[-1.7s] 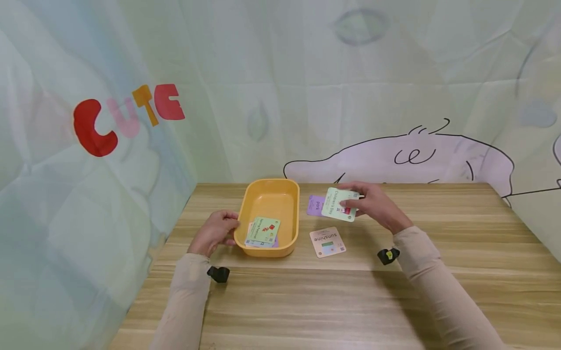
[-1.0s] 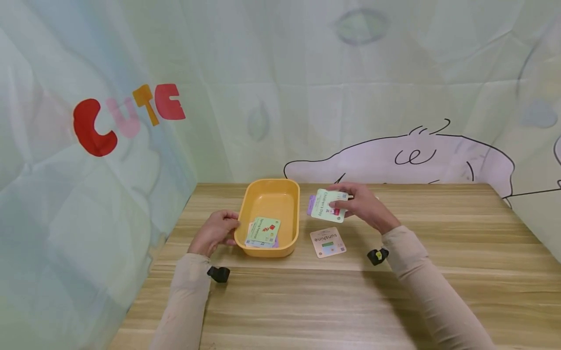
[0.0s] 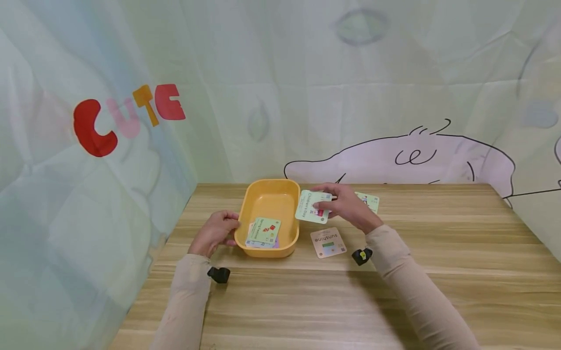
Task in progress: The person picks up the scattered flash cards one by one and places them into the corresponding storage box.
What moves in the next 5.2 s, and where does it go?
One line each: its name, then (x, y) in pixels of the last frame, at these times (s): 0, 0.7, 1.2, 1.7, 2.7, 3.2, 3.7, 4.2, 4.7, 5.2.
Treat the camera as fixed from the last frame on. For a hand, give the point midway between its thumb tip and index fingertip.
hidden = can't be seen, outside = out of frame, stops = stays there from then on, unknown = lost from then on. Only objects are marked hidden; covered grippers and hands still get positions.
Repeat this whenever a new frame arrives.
green flash card with red picture: (314, 207) (304, 209) (297, 210) (293, 211) (284, 211) (281, 212) stops

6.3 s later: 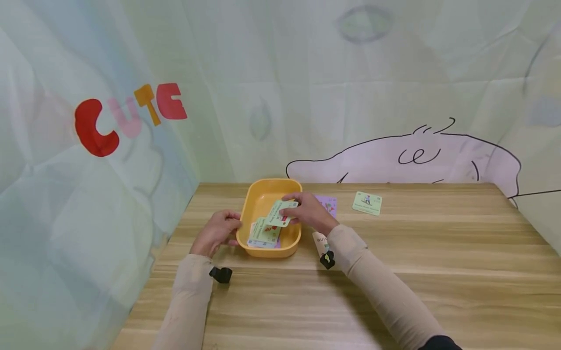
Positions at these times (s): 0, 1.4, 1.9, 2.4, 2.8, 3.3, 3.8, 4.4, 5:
right hand: (270, 207) (270, 204) (270, 204) (275, 205) (289, 206) (300, 208) (309, 215) (313, 225) (318, 238)

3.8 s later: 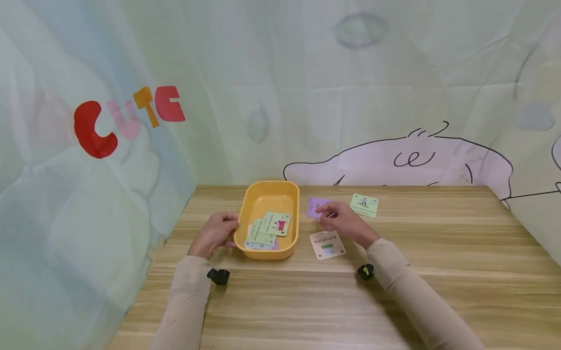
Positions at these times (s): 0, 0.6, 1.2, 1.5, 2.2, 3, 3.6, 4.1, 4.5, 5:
peach sunshine flash card: (328, 245) (328, 245) (327, 244) (328, 244) (328, 243) (329, 242) (331, 239) (333, 237) (335, 234) (339, 228)
right hand: (306, 217) (310, 227) (315, 239) (316, 240) (317, 237) (317, 235) (319, 231) (323, 229) (324, 225) (328, 218)

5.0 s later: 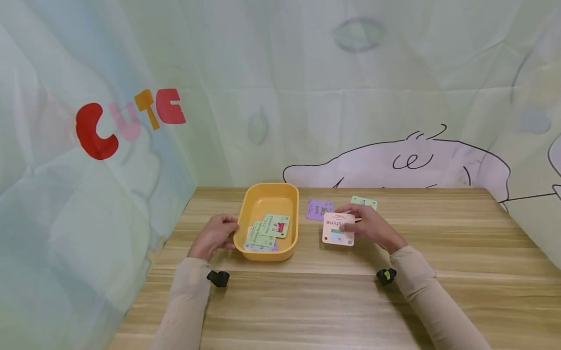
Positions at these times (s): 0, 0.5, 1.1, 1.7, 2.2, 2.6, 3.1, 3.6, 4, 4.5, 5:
peach sunshine flash card: (338, 228) (342, 222) (344, 216) (340, 213) (330, 212) (325, 212) (320, 213) (311, 213) (305, 214) (296, 215) (290, 218)
right hand: (327, 220) (330, 214) (333, 207) (328, 204) (319, 203) (314, 203) (308, 203) (300, 205) (293, 206) (286, 207) (280, 209)

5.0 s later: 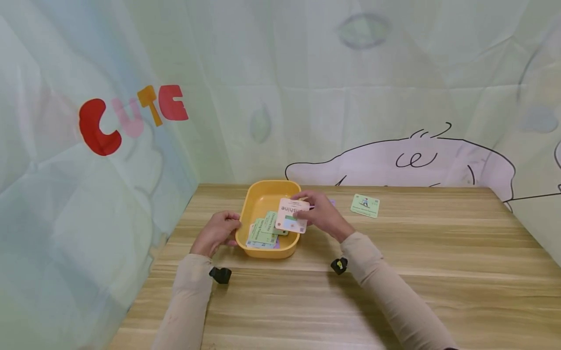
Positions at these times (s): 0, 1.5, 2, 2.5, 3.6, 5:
peach sunshine flash card: (292, 216) (281, 213) (281, 213) (280, 213) (270, 224) (270, 224)

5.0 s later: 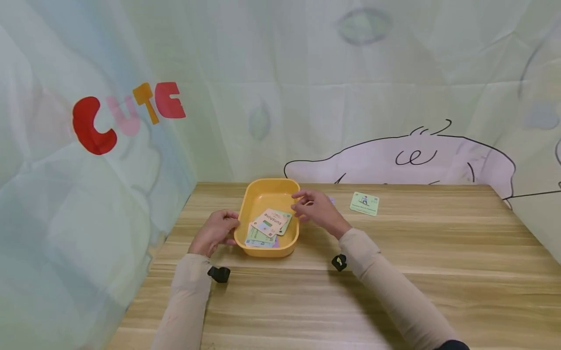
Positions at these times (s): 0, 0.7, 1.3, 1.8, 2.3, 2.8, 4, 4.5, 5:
right hand: (282, 202) (299, 198) (313, 199) (325, 197) (332, 196) (340, 194) (350, 199) stops

